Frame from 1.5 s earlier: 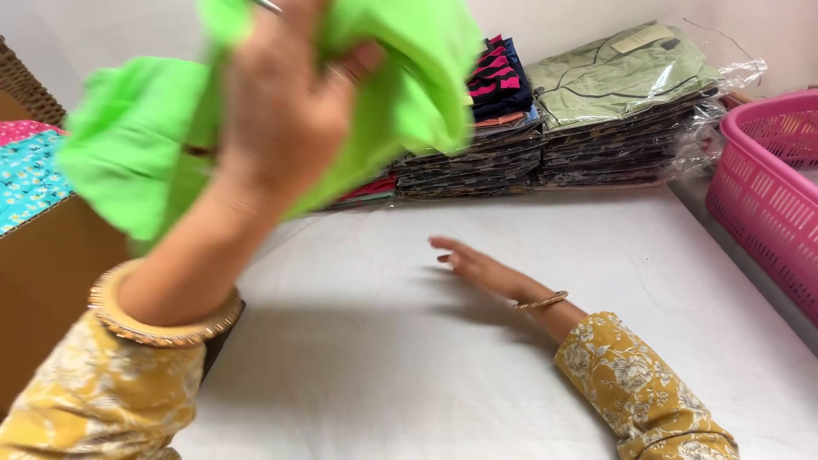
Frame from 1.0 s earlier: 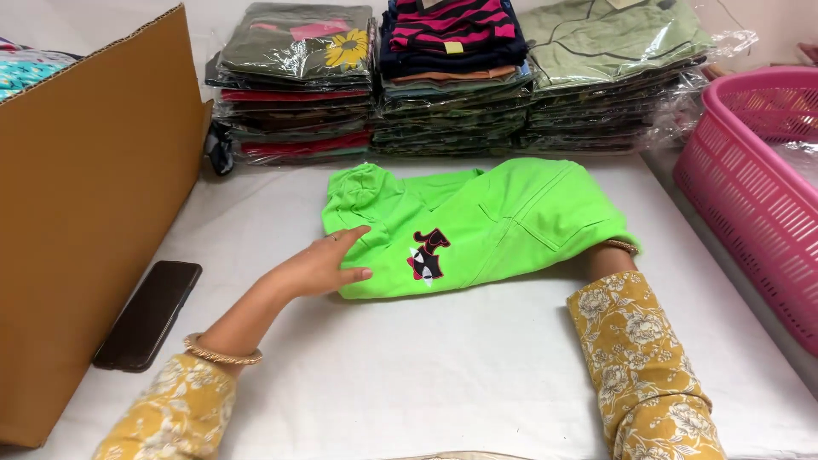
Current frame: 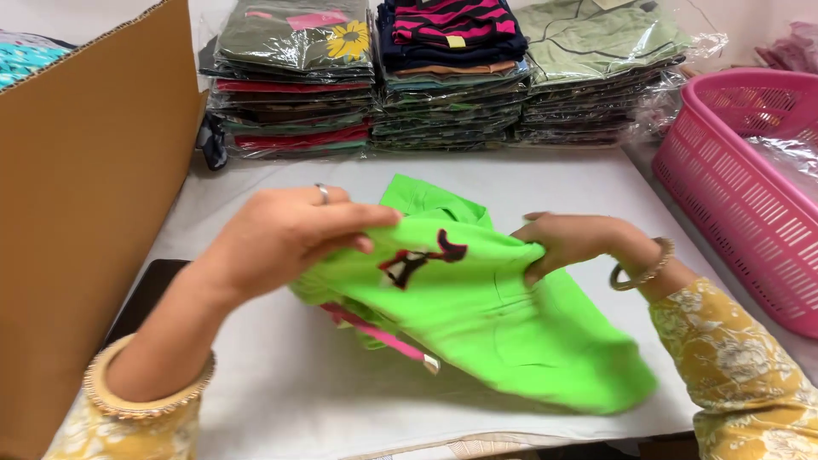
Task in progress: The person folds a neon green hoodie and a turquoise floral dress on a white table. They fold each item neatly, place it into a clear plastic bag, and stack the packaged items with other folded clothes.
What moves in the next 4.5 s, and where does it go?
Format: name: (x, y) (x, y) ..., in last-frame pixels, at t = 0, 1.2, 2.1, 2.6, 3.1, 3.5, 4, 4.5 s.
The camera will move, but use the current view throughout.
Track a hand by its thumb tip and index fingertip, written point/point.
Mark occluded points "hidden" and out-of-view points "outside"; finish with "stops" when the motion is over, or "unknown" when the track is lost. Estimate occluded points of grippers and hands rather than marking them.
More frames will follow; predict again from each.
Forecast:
neon green hoodie: (486, 300) (420, 275) (411, 318) (400, 293) (420, 290) (412, 272) (421, 256) (411, 269)
left hand: (364, 250)/(394, 216) (346, 223)/(338, 188) outside/(409, 442) (390, 287)/(398, 263) (349, 223)/(370, 211) (326, 186)/(356, 165) (330, 165)/(358, 145) (269, 220)/(254, 197)
right hand: (530, 278)/(507, 250) (495, 234)/(490, 199) (427, 248)/(411, 240) (411, 200)/(394, 172) (534, 240)/(535, 238) (485, 223)/(483, 192) (535, 188)/(539, 174) (545, 226)/(549, 200)

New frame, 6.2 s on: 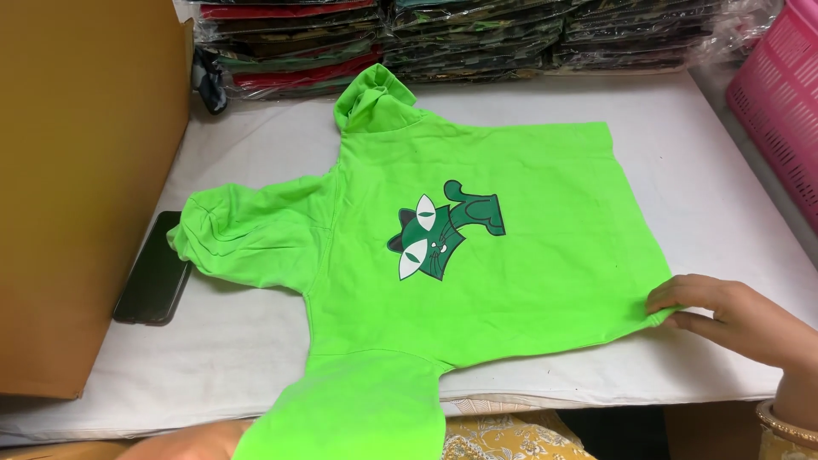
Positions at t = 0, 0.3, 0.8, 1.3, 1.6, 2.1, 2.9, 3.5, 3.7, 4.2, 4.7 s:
neon green hoodie: (441, 243) (435, 227) (448, 216) (435, 215) (453, 215) (440, 223) (429, 213) (441, 214) (445, 221) (452, 223) (443, 220)
left hand: outside/(287, 437) (279, 144)/(319, 107) (321, 280)/(315, 253) (334, 321)/(332, 278) (433, 296)/(435, 248) (363, 255)/(354, 212) (429, 332)/(440, 279) (438, 358)/(449, 306) (439, 325)/(444, 268) (426, 313)/(434, 260) (424, 312)/(437, 263)
right hand: (666, 321)/(648, 303) (620, 233)/(619, 228) (641, 259)/(634, 242) (629, 259)/(632, 233) (525, 289)/(507, 239) (590, 196)/(592, 168) (631, 94)/(635, 95) (605, 206)/(610, 179) (556, 240)/(549, 195) (532, 263)/(515, 220) (528, 265)/(512, 221)

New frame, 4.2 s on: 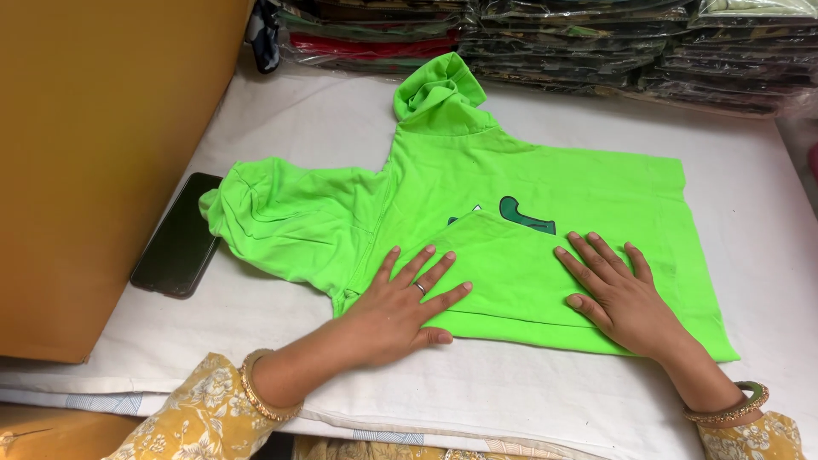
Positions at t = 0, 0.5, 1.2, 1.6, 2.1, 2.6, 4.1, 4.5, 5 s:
neon green hoodie: (492, 240) (484, 236) (510, 232) (476, 233) (471, 235) (481, 228) (474, 256) (458, 271) (458, 256)
left hand: (449, 333)/(466, 278) (447, 332)/(470, 282) (460, 306)/(482, 264) (445, 188)/(448, 153) (382, 106)/(366, 74) (402, 122)/(399, 98) (384, 214)/(384, 177) (371, 162)/(393, 163) (405, 213)/(420, 203)
right hand: (568, 299)/(559, 249) (564, 301)/(556, 251) (711, 232)/(710, 196) (559, 194)/(555, 158) (639, 151)/(636, 139) (665, 153)/(674, 136) (467, 106)/(468, 94) (467, 376)/(453, 377) (631, 400)/(661, 374)

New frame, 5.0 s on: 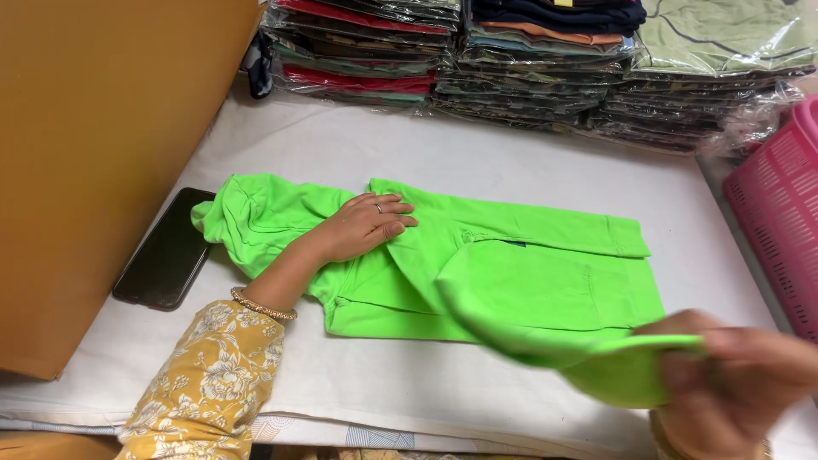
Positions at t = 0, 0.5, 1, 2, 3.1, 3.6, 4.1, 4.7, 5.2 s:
neon green hoodie: (460, 266) (462, 271) (462, 269) (470, 276) (447, 272) (456, 276) (453, 265) (488, 267) (501, 274)
left hand: (403, 228)/(414, 221) (400, 228)/(414, 230) (399, 220)/(411, 191) (457, 291)/(474, 253) (414, 220)/(408, 185) (418, 219)/(413, 182) (247, 182)/(227, 140) (482, 201)/(494, 182) (345, 213)/(354, 197)

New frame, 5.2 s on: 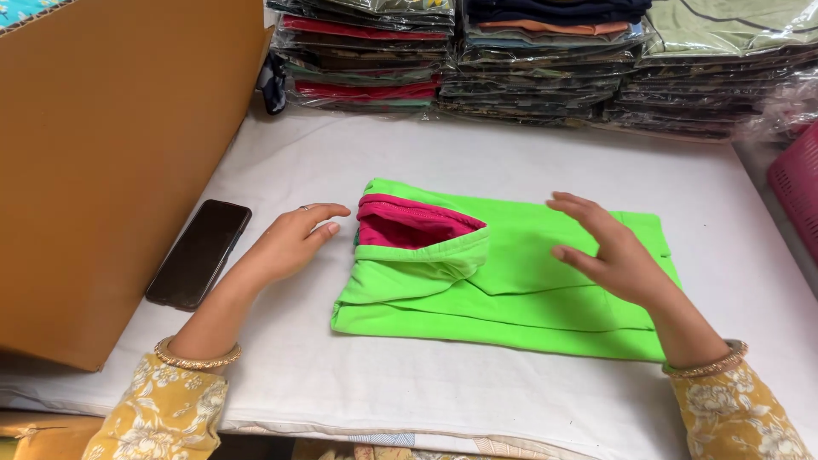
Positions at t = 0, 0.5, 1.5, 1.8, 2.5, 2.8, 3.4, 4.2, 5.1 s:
neon green hoodie: (501, 275) (497, 274) (510, 269) (509, 271) (513, 274) (512, 269) (512, 284) (520, 272) (416, 261)
left hand: (338, 225)/(348, 209) (355, 219)/(366, 196) (399, 250)/(405, 215) (310, 176)/(346, 170) (385, 235)/(382, 196) (424, 282)/(424, 230) (442, 290)/(441, 236) (506, 303)/(516, 255) (370, 249)/(371, 197)
right hand: (551, 255)/(550, 203) (496, 271)/(485, 245) (434, 284)/(430, 230) (432, 285)/(429, 231) (481, 291)/(449, 264) (467, 313)/(435, 263) (656, 269)/(676, 263) (633, 210)/(628, 187) (443, 217)/(436, 196)

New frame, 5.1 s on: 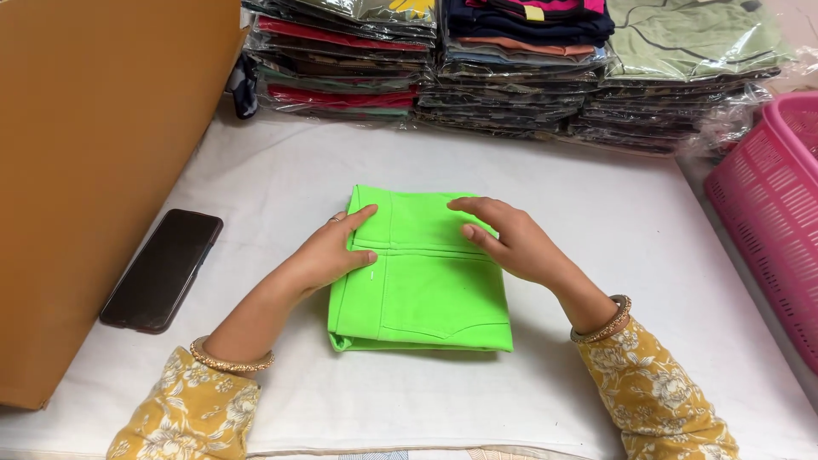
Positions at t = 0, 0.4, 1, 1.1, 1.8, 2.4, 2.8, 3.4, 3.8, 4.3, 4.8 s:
neon green hoodie: (422, 271) (424, 275) (452, 202) (483, 157) (502, 252) (488, 243) (487, 244) (488, 247) (485, 240) stops
left hand: (376, 258)/(376, 204) (371, 249)/(345, 209) (448, 170)/(441, 116) (484, 155)/(507, 90) (447, 251)/(450, 225) (436, 288)/(436, 253) (507, 320)/(524, 308) (486, 343)/(495, 339) (484, 313)/(486, 284) (481, 302)/(486, 288) (495, 294)/(496, 277)
right hand: (459, 228)/(449, 206) (425, 287)/(409, 243) outside/(776, 90) outside/(810, 98) (669, 180)/(632, 168) (571, 292)/(568, 273) (557, 324)/(551, 296) (564, 323)/(555, 304) (535, 324)/(533, 296) (518, 313)/(522, 296) (519, 303)/(522, 281)

